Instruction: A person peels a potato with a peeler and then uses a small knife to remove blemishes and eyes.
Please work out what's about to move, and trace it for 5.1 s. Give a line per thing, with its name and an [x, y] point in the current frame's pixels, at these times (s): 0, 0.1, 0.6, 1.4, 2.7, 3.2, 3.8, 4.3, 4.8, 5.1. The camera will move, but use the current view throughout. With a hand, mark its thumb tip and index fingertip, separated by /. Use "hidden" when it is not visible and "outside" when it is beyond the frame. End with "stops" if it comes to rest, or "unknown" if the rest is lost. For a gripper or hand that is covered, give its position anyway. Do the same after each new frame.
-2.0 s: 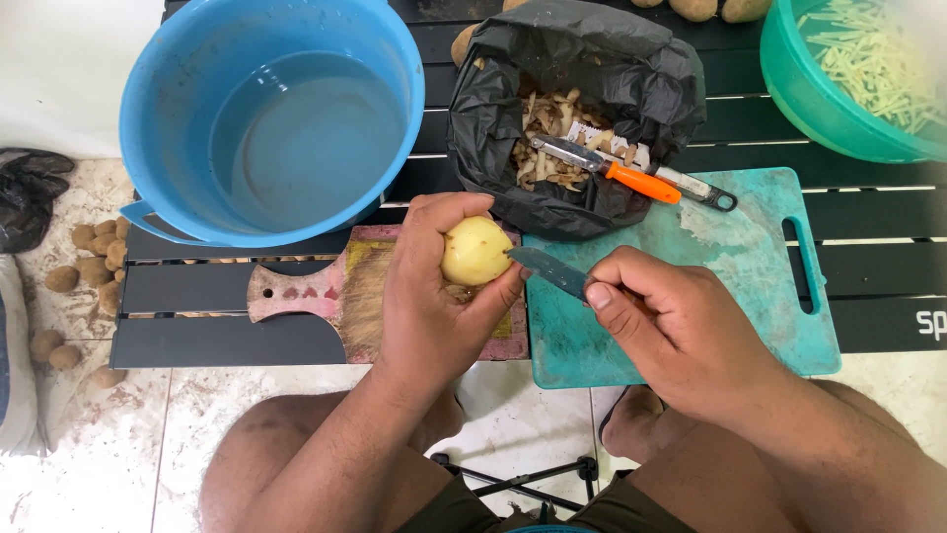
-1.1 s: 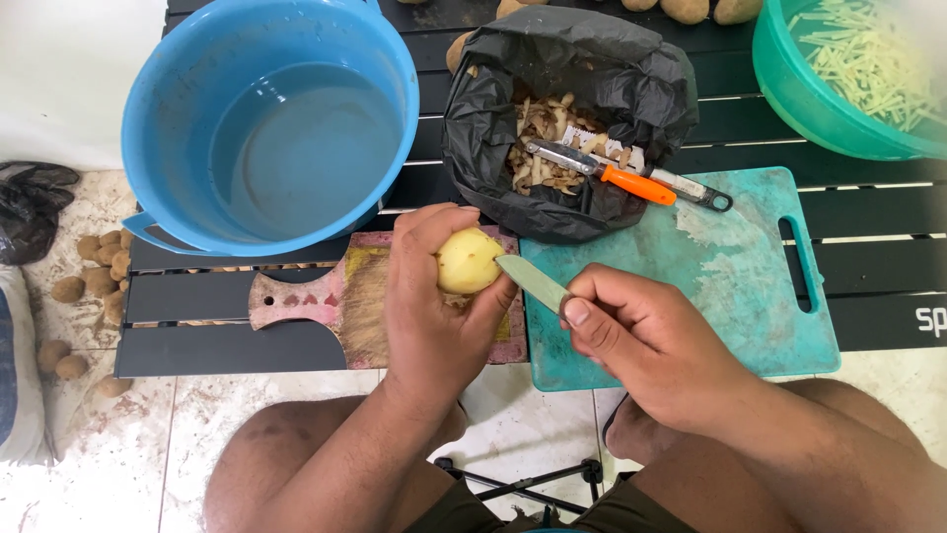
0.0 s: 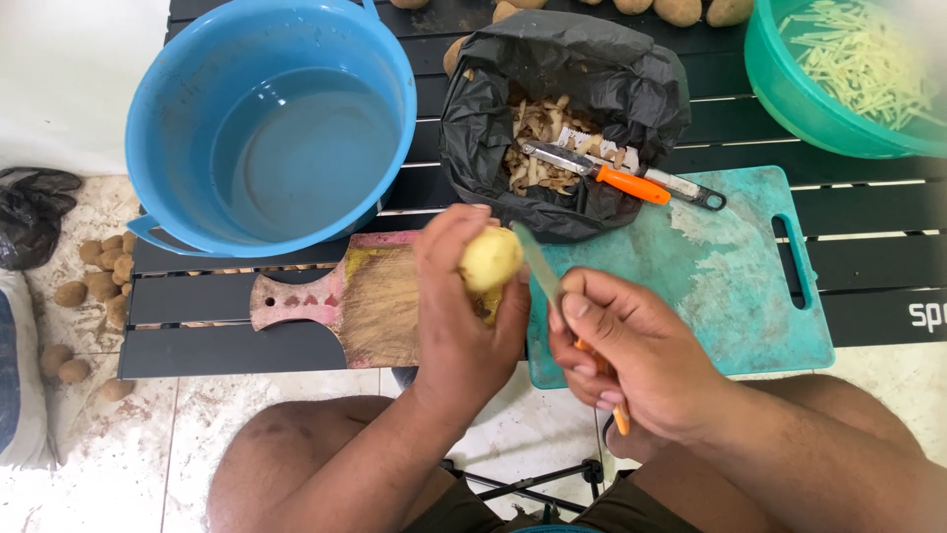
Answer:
peeled potato: [490, 258] [479, 253] [530, 223] [475, 241] [485, 287] stops
small knife with orange handle: [561, 303] [574, 282] [592, 204] [569, 270] [557, 308] [555, 309] [555, 311] [557, 307] stops
left hand: [513, 266]/[480, 223] [510, 265]/[472, 213] [545, 246]/[535, 132] [510, 245]/[479, 197] [509, 298]/[501, 229] [513, 300]/[501, 229] [509, 298]/[498, 227] [519, 304]/[504, 231] stops
right hand: [565, 302]/[567, 337] [584, 285]/[583, 319] [598, 223]/[578, 211] [589, 276]/[603, 303] [577, 324]/[580, 353] [577, 327]/[584, 356] stops

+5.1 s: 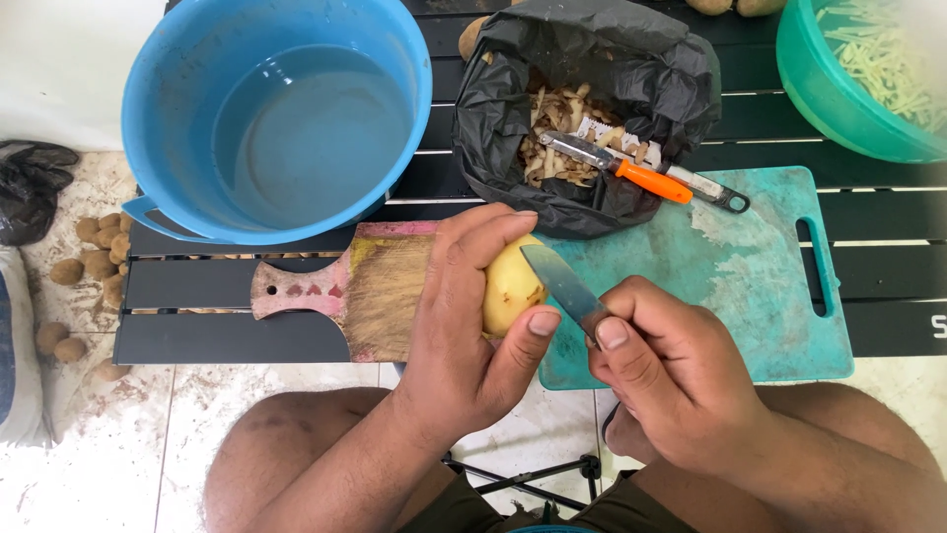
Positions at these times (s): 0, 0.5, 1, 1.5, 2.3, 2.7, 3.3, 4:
peeled potato: [513, 286] [514, 285] [514, 284] [515, 283] [517, 273] [502, 263] [525, 268] [523, 270]
small knife with orange handle: [583, 306] [579, 310] [582, 306] [577, 309] [575, 303] [634, 238] [580, 244] [630, 114]
left hand: [545, 311]/[528, 223] [543, 307]/[526, 221] [543, 312]/[527, 219] [546, 310]/[526, 216] [549, 297]/[524, 207] [545, 279]/[506, 197] [538, 290]/[525, 210] [562, 281]/[533, 213]
right hand: [607, 328]/[613, 363] [598, 335]/[604, 363] [604, 331]/[605, 358] [598, 334]/[599, 358] [595, 323]/[601, 359] [639, 248]/[631, 279] [548, 278]/[563, 252] [633, 137]/[622, 82]

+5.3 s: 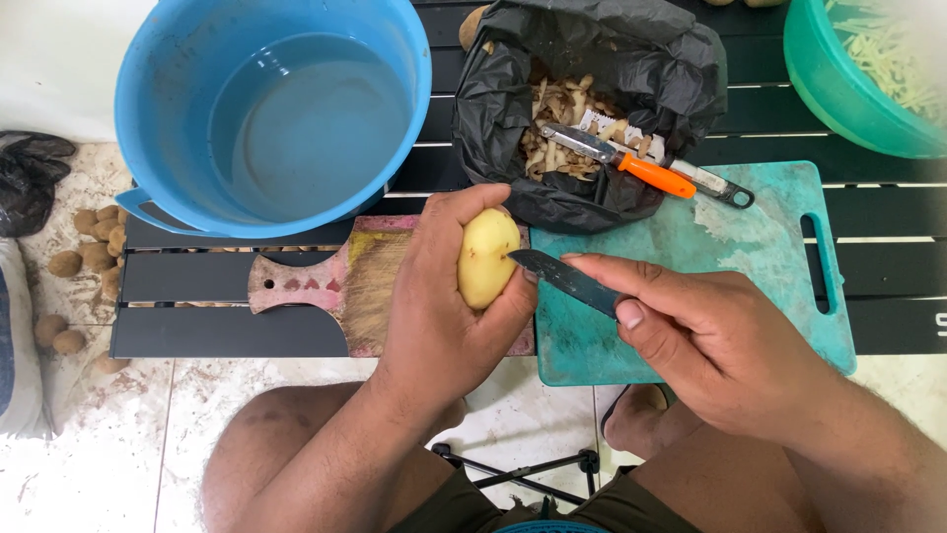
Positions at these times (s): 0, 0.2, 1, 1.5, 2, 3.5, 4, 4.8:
peeled potato: [488, 258] [489, 259] [493, 264] [495, 268] [487, 258] [480, 242] [492, 236] [563, 271]
small knife with orange handle: [589, 292] [590, 292] [589, 296] [588, 299] [580, 299] [554, 293] [603, 235] [617, 226]
left hand: [516, 272]/[503, 196] [514, 273]/[505, 195] [520, 282]/[516, 202] [518, 286]/[520, 207] [520, 273]/[499, 195] [506, 261]/[462, 180] [529, 255]/[476, 167] [567, 274]/[564, 213]
right hand: [623, 315]/[575, 259] [621, 315]/[574, 259] [623, 318]/[575, 261] [622, 318]/[573, 266] [609, 322]/[564, 268] [570, 322]/[550, 255] [618, 269]/[597, 210] [573, 270]/[594, 244]

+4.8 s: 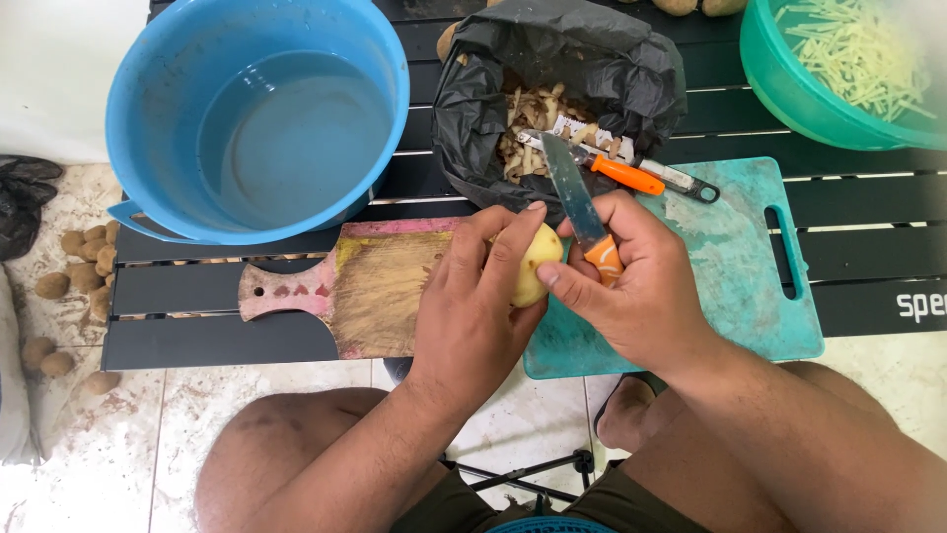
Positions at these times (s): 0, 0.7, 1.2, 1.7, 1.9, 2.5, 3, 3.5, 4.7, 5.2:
peeled potato: [536, 264] [493, 267] [476, 282] [459, 288] [461, 290] [464, 291] [466, 287] [462, 278] [445, 291] [442, 249]
small knife with orange handle: [584, 219] [566, 263] [558, 275] [545, 309] [546, 308] [545, 309] [547, 310] [562, 291] [549, 310] [558, 285]
left hand: [540, 267]/[533, 208] [475, 254]/[509, 234] [448, 247]/[497, 240] [422, 243]/[493, 254] [428, 248]/[497, 257] [433, 253]/[498, 259] [440, 253]/[495, 255] [433, 257]/[488, 242] [397, 224]/[474, 256] [411, 223]/[460, 200]
right hand: [545, 263]/[564, 238] [582, 284]/[552, 251] [577, 296]/[544, 232] [569, 327]/[529, 267] [570, 327]/[529, 269] [569, 328]/[529, 272] [569, 331]/[529, 274] [590, 319]/[554, 251] [578, 328]/[533, 275] [577, 308]/[540, 253]

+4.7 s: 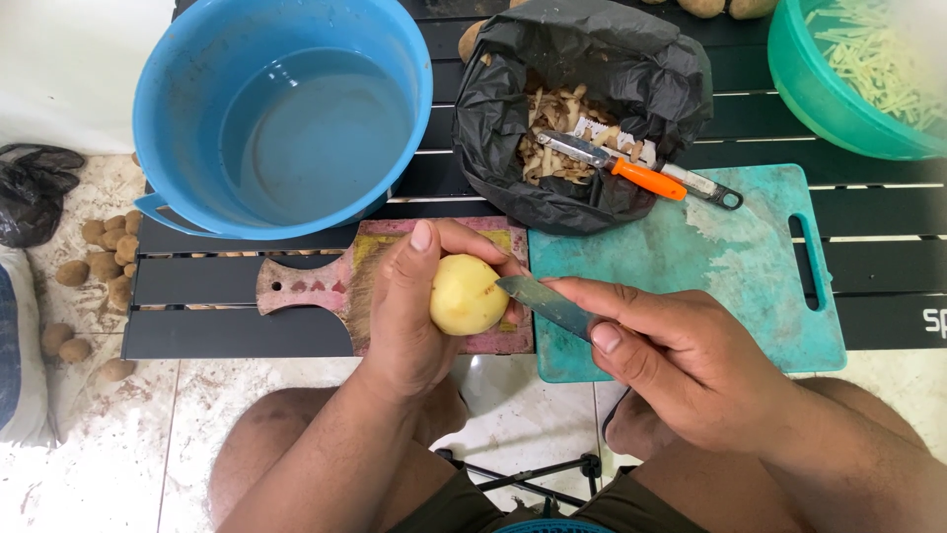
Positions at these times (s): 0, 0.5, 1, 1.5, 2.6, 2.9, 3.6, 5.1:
peeled potato: [468, 295] [463, 252] [462, 249] [476, 236] [483, 244] [484, 242] [485, 243] [523, 254]
small knife with orange handle: [571, 317] [580, 292] [545, 318] [564, 286] [571, 288] [571, 287] [574, 282] [616, 261]
left hand: [422, 227]/[497, 260] [433, 224]/[483, 203] [423, 201]/[466, 209] [457, 225]/[470, 187] [477, 242]/[479, 197] [484, 242]/[479, 197] [486, 240]/[480, 197] [540, 268]/[504, 220]
right hand: [600, 337]/[555, 280] [600, 315]/[562, 258] [567, 334]/[525, 283] [581, 312]/[550, 256] [593, 312]/[564, 240] [591, 312]/[562, 244] [595, 309]/[568, 239] [588, 291]/[590, 273]

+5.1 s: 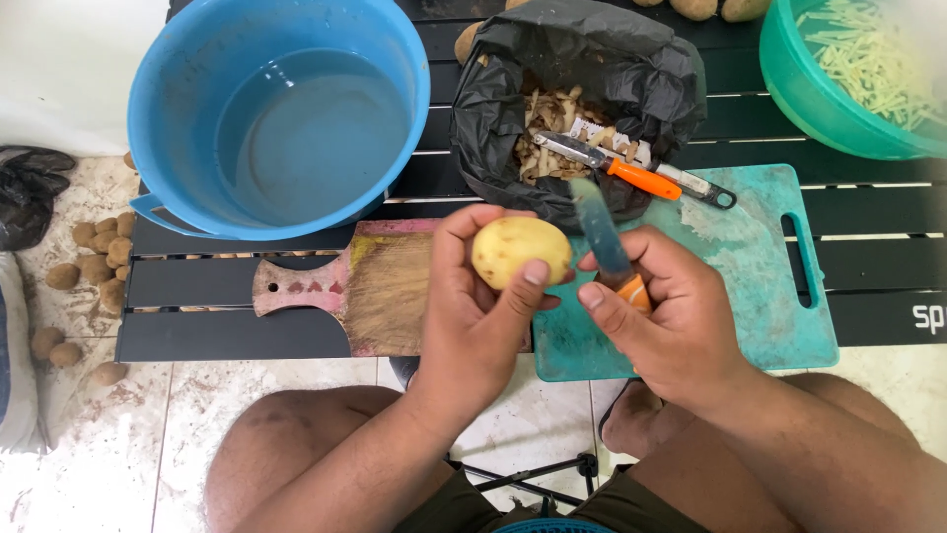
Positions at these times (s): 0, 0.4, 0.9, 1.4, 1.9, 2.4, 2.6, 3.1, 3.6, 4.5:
peeled potato: [521, 252] [526, 257] [492, 247] [468, 243] [473, 245] [473, 244] [476, 244] [479, 243] [478, 247] [505, 262]
small knife with orange handle: [613, 259] [604, 242] [604, 196] [546, 299] [549, 296] [548, 295] [548, 294] [548, 295] [549, 294] [557, 290]
left hand: [539, 266]/[502, 219] [550, 272]/[506, 225] [454, 224]/[483, 210] [406, 214]/[496, 236] [414, 216]/[485, 225] [413, 218]/[478, 220] [418, 219]/[481, 223] [428, 222]/[487, 226] [419, 221]/[497, 233] [463, 243]/[532, 247]
right hand: [585, 289]/[587, 270] [574, 269]/[583, 262] [619, 229]/[588, 186] [567, 319]/[571, 335] [565, 315]/[573, 334] [564, 317]/[572, 333] [563, 317]/[573, 333] [560, 315]/[569, 340] [564, 315]/[565, 337] [572, 309]/[554, 330]

